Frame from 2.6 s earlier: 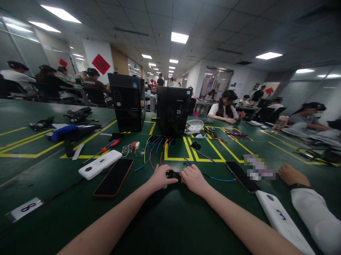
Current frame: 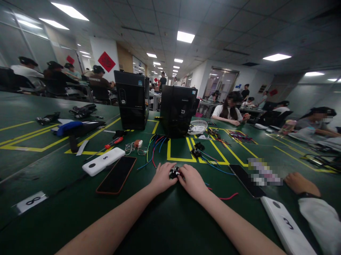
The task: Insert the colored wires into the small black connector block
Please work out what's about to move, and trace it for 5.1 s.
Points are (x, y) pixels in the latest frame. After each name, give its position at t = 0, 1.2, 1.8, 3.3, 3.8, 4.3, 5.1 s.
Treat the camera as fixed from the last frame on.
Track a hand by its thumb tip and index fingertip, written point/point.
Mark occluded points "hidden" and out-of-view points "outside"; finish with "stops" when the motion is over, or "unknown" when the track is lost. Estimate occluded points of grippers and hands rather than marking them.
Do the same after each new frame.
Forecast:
red wire: (218, 197) (214, 191) (192, 168) (222, 180) stops
blue wire: (208, 186) (203, 180) (207, 181) (204, 180) (189, 174) (210, 173) (210, 173)
left hand: (177, 178)/(178, 166) (176, 178)/(176, 170) (178, 178)/(176, 170) (176, 176)/(175, 170) (179, 178)/(178, 170) (180, 181)/(178, 174) (164, 160)/(167, 157)
right hand: (180, 175)/(179, 174) (178, 174)/(176, 173) (178, 169)/(179, 173) (181, 174)/(179, 174) (187, 164)/(185, 160) (179, 173)/(178, 174) (176, 181)/(172, 171)

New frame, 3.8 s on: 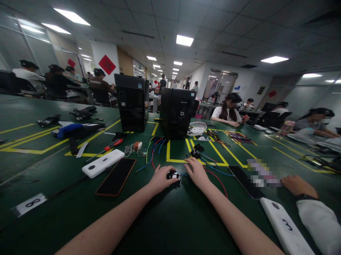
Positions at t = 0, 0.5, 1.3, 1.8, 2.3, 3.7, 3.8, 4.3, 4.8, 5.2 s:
small black connector block: (175, 176) (172, 176) (173, 180) (188, 164) (193, 164) stops
small black connector block: (164, 137) (164, 137) (164, 137) (164, 137) (162, 139) (173, 176) (172, 176) (174, 178) stops
blue wire: (185, 174) (205, 173) (205, 173) (205, 173) (205, 173) hidden hidden hidden hidden hidden
red wire: (152, 154) (152, 154) (152, 154) (152, 154) (159, 153) (211, 182) (211, 182) (218, 181) stops
blue wire: (160, 146) (160, 146) (160, 146) (160, 146) (163, 149) (200, 177) (200, 177) (183, 178) stops
left hand: (177, 179)/(176, 171) (178, 182)/(177, 175) (162, 161)/(166, 159) (174, 179)/(170, 170) (174, 179)/(167, 172) (176, 183)/(178, 174) (176, 183)/(178, 174) (175, 184)/(178, 173) (173, 181)/(175, 173) (173, 181)/(175, 173)
right hand: (186, 165)/(184, 161) (178, 174)/(177, 175) (174, 182)/(170, 172) (187, 168)/(185, 159) (180, 174)/(176, 168) (179, 178)/(176, 177) (181, 174)/(177, 173) (183, 171)/(181, 168) (181, 178)/(179, 179) (185, 170)/(182, 169)

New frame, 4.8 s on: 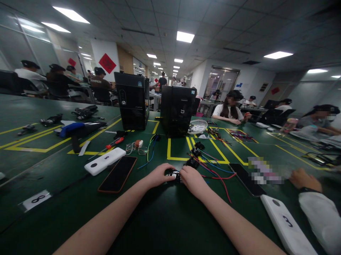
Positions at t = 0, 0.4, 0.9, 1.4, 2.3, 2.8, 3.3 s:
small black connector block: (174, 175) (175, 177) (171, 174) (175, 176) (183, 166) (186, 167) (186, 167)
small black connector block: (157, 137) (157, 137) (157, 137) (157, 137) (157, 144) (170, 173) (169, 175)
red wire: (215, 178) (217, 178) (216, 179) (225, 178) stops
blue wire: (184, 175) (184, 174) (202, 176) (191, 169) (197, 171) (200, 172) hidden
yellow-green wire: (148, 148) (148, 148) (148, 148) (148, 148) (160, 157) (195, 210) (181, 180)
blue wire: (151, 159) (151, 159) (151, 159) (151, 159) (157, 157) (219, 242) (181, 184)
left hand: (174, 178)/(176, 171) (174, 179)/(176, 171) (174, 180)/(176, 169) (175, 179)/(176, 170) (175, 180)/(171, 177) (162, 169)/(167, 157) (171, 183)/(171, 171)
right hand: (182, 175)/(180, 177) (185, 168)/(182, 167) (176, 171)/(175, 172) (185, 155)/(184, 156) (182, 169)/(180, 165) (175, 183)/(173, 170) (185, 183)/(181, 173)

